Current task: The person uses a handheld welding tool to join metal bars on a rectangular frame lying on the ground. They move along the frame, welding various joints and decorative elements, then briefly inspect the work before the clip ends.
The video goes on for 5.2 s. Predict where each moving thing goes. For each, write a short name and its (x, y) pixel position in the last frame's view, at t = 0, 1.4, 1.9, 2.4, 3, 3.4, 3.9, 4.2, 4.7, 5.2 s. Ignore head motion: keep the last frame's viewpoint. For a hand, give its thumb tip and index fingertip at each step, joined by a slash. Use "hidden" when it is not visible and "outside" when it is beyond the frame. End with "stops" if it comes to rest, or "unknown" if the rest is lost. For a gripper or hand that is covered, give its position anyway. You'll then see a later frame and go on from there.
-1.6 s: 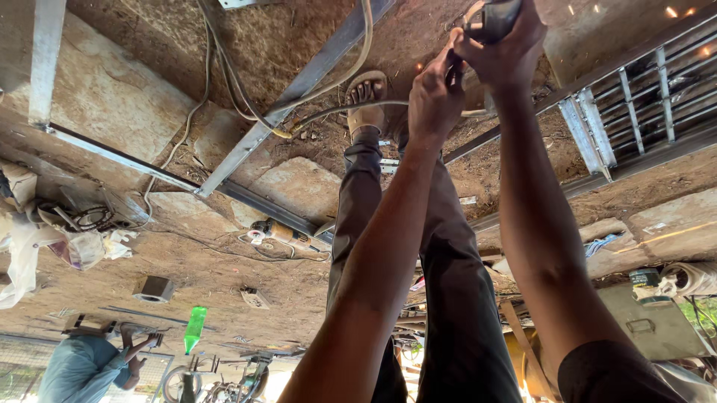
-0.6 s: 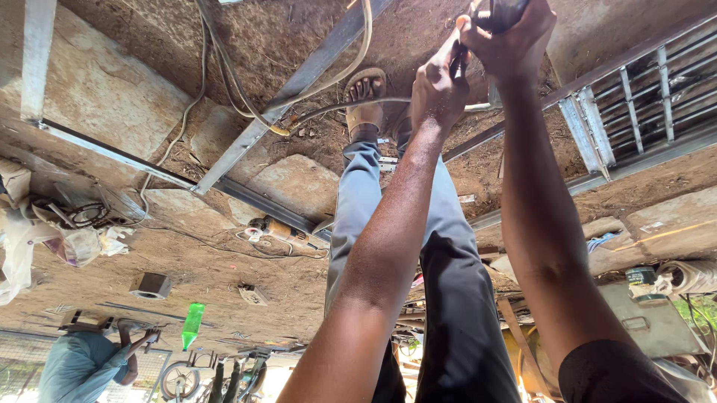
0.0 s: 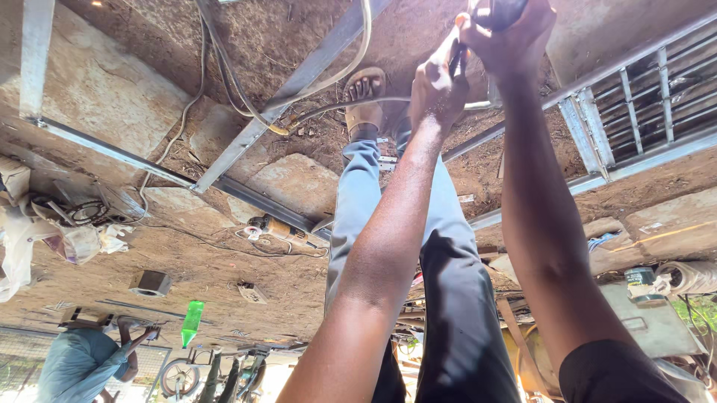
welding electrode holder: (500, 12) (501, 1) (463, 2) outside hidden hidden hidden hidden hidden hidden
left hand: (457, 59)/(452, 57) (462, 55)/(456, 31) (404, 81)/(399, 49) outside outside outside outside outside outside outside
right hand: (470, 20)/(488, 13) (472, 18)/outside (416, 41)/outside outside unknown

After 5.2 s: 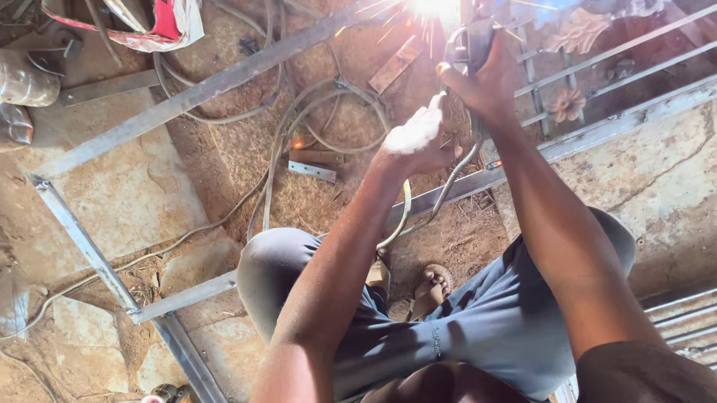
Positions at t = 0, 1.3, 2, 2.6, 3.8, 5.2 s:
welding electrode holder: (476, 40) (476, 35) (478, 33) (478, 35) (483, 25) (487, 21)
right hand: (442, 65)/(470, 33) (444, 61)/(475, 35) (445, 59)/(474, 33) (444, 59)/(472, 33) (450, 52)/(479, 29) (454, 46)/(482, 23)

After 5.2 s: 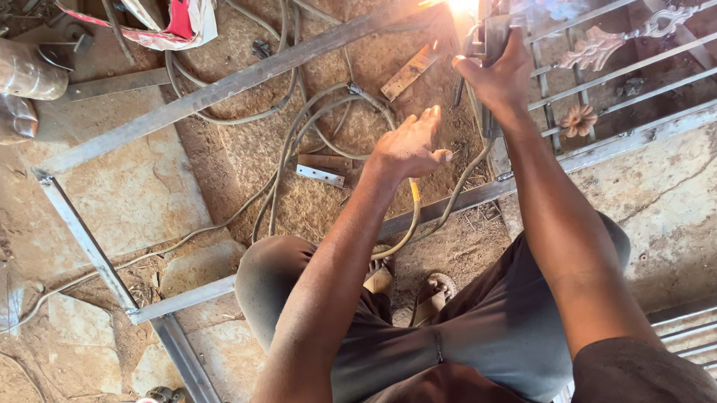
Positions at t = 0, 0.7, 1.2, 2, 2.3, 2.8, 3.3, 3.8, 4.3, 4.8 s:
welding electrode holder: (493, 34) (496, 33) (498, 31) (499, 29) (499, 27) (496, 27) (502, 26) (507, 25) stops
left hand: (450, 157)/(434, 104) (444, 157)/(428, 107) (443, 159)/(427, 109) (435, 160)/(419, 113) (434, 160)/(413, 110) (428, 163)/(407, 114) (429, 162)/(407, 117) (428, 161)/(405, 117) (430, 159)/(408, 112) (436, 158)/(411, 111)
right hand: (459, 57)/(489, 35) (466, 55)/(495, 34) (467, 54)/(494, 32) (468, 56)/(499, 29) (467, 52)/(499, 29) (467, 51)/(504, 19) (473, 51)/(502, 34) (479, 45)/(506, 23) stops

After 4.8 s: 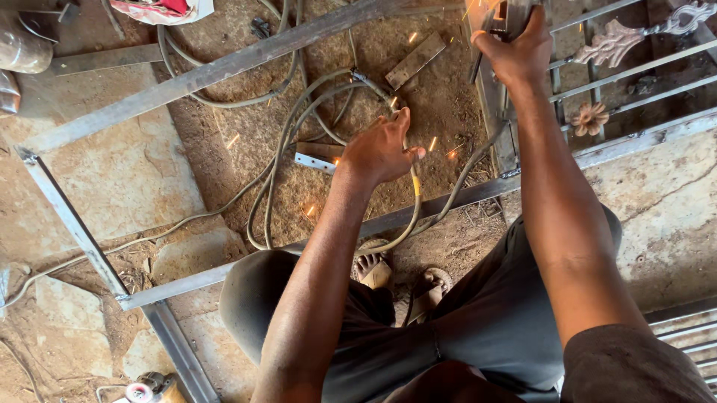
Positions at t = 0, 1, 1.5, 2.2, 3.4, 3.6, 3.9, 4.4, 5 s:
welding electrode holder: (512, 17) (511, 16) (512, 19) (511, 18) (535, 33) (573, 22) (578, 71) (501, 249) (461, 389)
left hand: (430, 151)/(407, 100) (418, 154)/(395, 108) (414, 157)/(393, 117) (418, 155)/(393, 110) (431, 146)/(407, 100) (440, 143)/(419, 100) (452, 167)/(432, 120) (438, 322)/(423, 264) outside
right hand: (481, 32)/(513, 12) (482, 33)/(513, 4) (490, 38)/outside (486, 36)/(522, 1) outside (549, 10)/outside (546, 73)/(568, 52) (472, 278)/(487, 253) outside/(469, 381)

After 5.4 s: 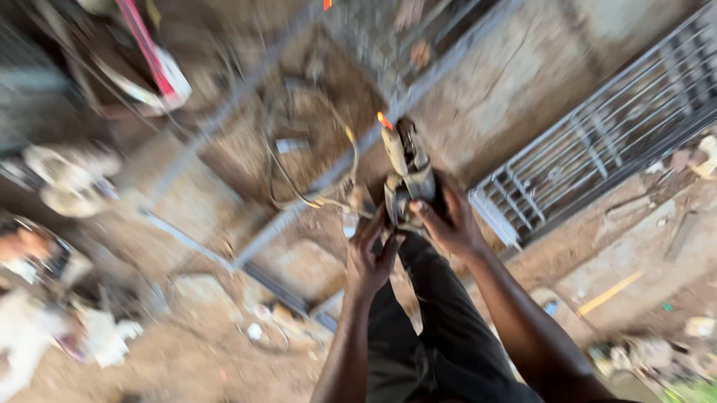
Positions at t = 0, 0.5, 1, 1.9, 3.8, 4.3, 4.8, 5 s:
welding electrode holder: (410, 179) (558, 109) outside outside outside outside outside outside
left hand: (401, 233)/(383, 202) (422, 160)/(432, 131) (523, 68)/(531, 43) outside outside outside outside outside
right hand: (414, 200)/(418, 171) (571, 152)/(599, 107) outside outside unknown

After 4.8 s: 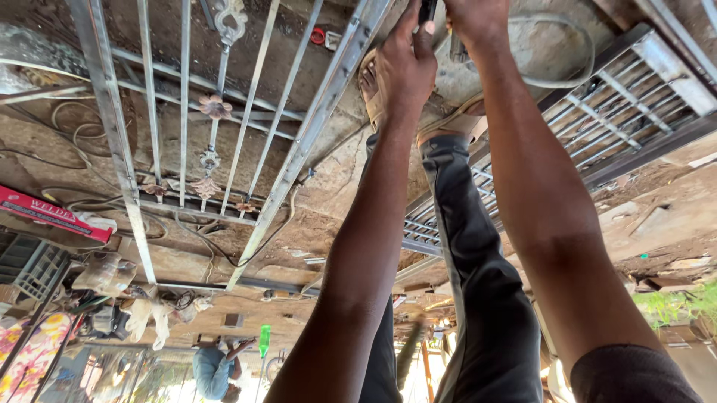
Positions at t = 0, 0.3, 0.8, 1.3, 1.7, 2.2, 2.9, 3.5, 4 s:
welding electrode holder: (448, 16) outside outside outside outside (448, 3) (452, 10) stops
left hand: (424, 31)/(416, 0) (431, 25)/outside (432, 33)/outside (429, 29)/outside (432, 24)/outside (427, 26)/outside (430, 24)/outside (430, 13)/outside (428, 15)/outside

